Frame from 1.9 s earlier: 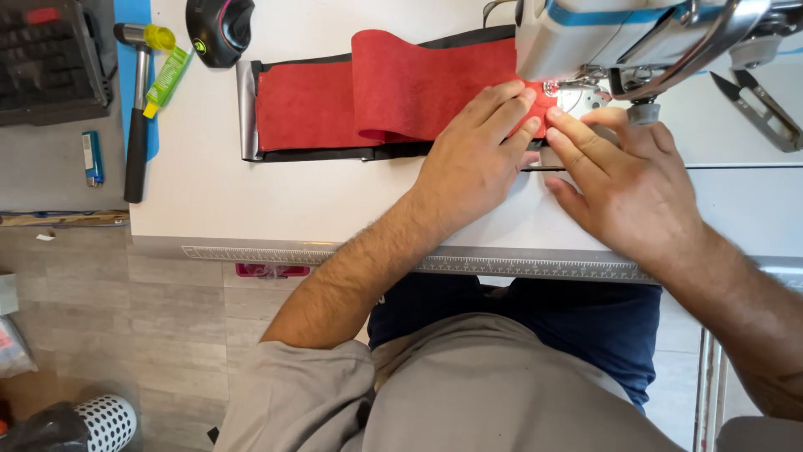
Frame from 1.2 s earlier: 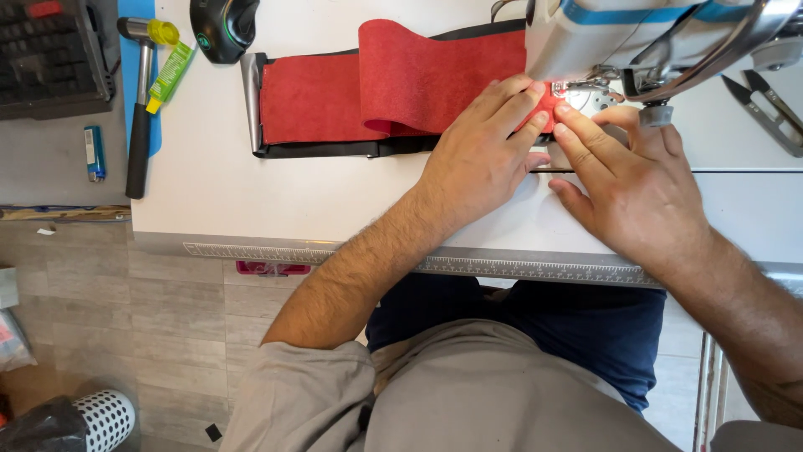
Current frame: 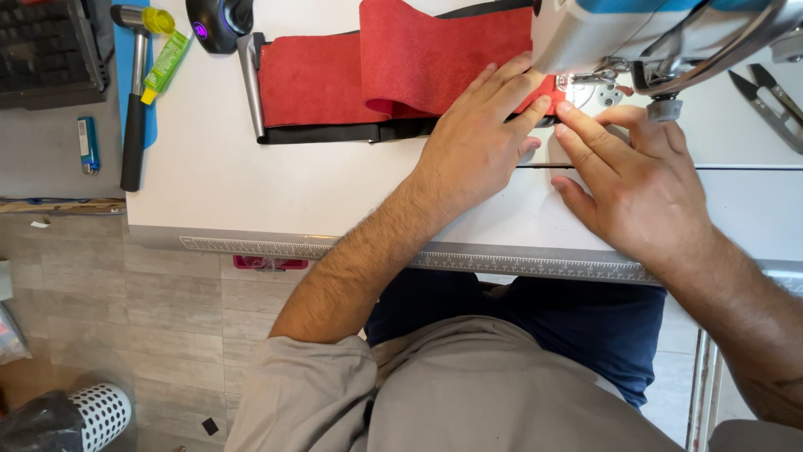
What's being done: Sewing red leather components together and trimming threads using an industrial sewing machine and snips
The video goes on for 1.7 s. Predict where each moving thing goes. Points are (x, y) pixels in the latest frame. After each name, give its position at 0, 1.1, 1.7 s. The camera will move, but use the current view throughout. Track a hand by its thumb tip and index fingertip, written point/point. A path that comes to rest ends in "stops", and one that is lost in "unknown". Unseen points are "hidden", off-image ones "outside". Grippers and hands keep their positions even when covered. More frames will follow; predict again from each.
left hand: (535, 142)/(543, 99) (537, 132)/(542, 87) (537, 127)/(544, 79)
right hand: (554, 168)/(563, 132) (548, 176)/(562, 131) (604, 165)/(627, 119)

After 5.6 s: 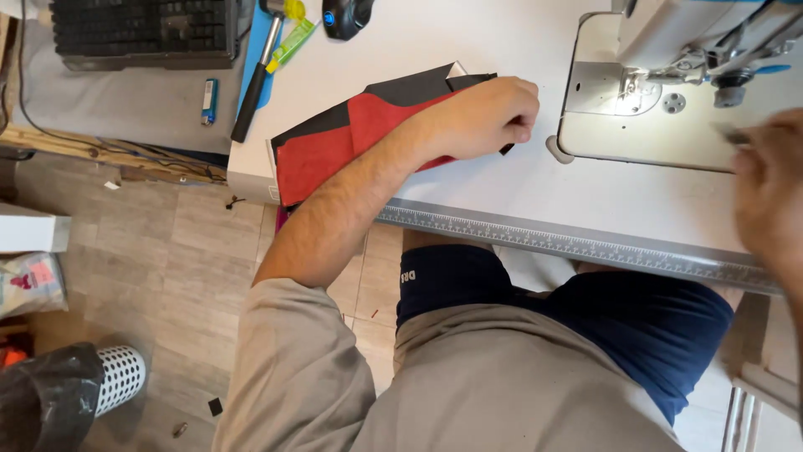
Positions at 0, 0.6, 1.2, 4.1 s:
red leather bag piece with black lining: (370, 128) (384, 133) (428, 152) (441, 140)
black metal thread snips: hidden (559, 146) (634, 179) hidden
left hand: (520, 131)/(509, 137) (547, 120)/(534, 125) (500, 114)/(509, 89) (487, 62)/(501, 72)

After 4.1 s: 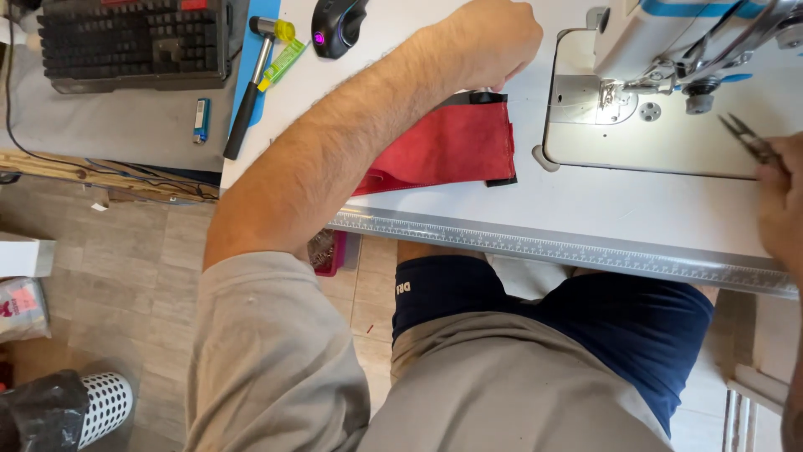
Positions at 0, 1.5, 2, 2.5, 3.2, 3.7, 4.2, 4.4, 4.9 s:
red leather bag piece with black lining: (433, 148) (380, 142) (430, 150) (431, 211) (443, 267) (449, 258) (478, 233) (537, 200) (586, 231)
left hand: (475, 73)/(488, 81) (453, 205)/(488, 107) (444, 143)/(486, 66) (420, 209)/(465, 134) (388, 293)/(419, 286) (405, 277)/(428, 262) (500, 218)/(471, 134) (521, 221)/(518, 137) (530, 268)/(534, 183)

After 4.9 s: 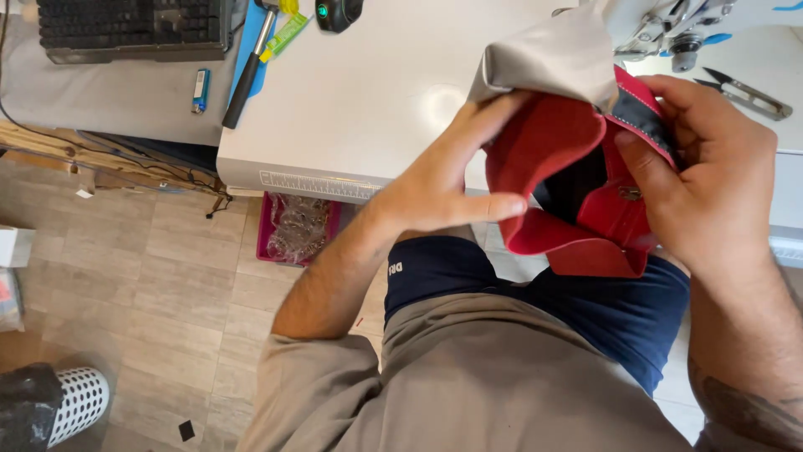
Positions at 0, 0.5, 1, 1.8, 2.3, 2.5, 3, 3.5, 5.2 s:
red leather bag piece with black lining: (577, 157) (574, 175) (612, 129) (465, 123) (481, 129) (491, 123) (481, 168) (510, 173) (553, 296)
left hand: (524, 190)/(528, 110) (514, 143)/(536, 62) (497, 215)/(509, 163) (292, 147)/(282, 146) (383, 169)/(349, 94) (461, 160)/(448, 72) (440, 84)/(471, 72) (485, 105)/(518, 61) (424, 335)/(416, 302)
right hand: (632, 138)/(633, 83) (643, 130)/(616, 86) (672, 55)/(697, 66) (558, 82)/(576, 56) (511, 112)/(556, 64) (490, 132)/(543, 62) (550, 170)/(531, 195) (559, 156)/(554, 178) unknown

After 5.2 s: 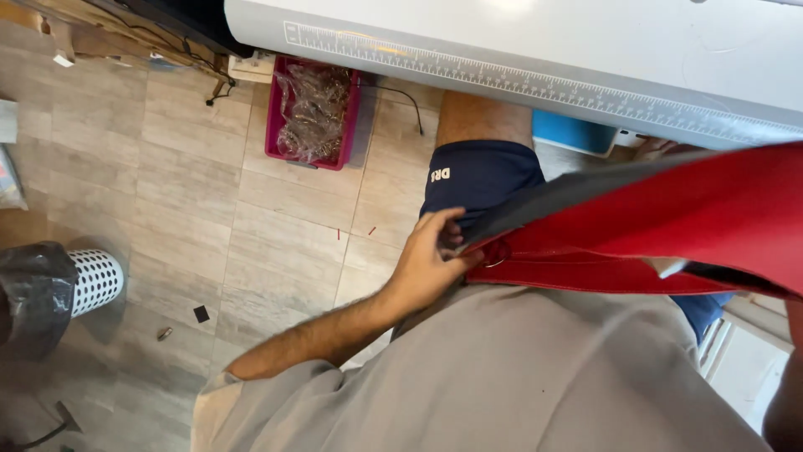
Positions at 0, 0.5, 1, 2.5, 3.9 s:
red leather bag piece with black lining: (646, 220) (636, 191) (721, 171) (625, 171) (609, 208)
left hand: (475, 251)/(467, 214) (464, 183)/(457, 156) (454, 220)/(531, 156) outside outside

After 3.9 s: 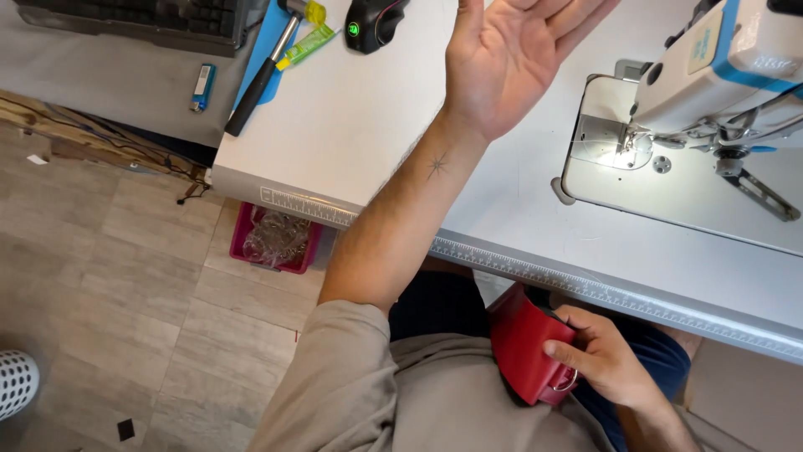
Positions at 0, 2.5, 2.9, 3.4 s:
red leather bag piece with black lining: (529, 345) (556, 352) stops
left hand: outside (471, 29)/outside (392, 302)/(384, 275) (386, 263)/(377, 248)
right hand: (545, 343)/(549, 346) (583, 359)/(587, 366) (576, 361)/(578, 366) (575, 362)/(571, 362)

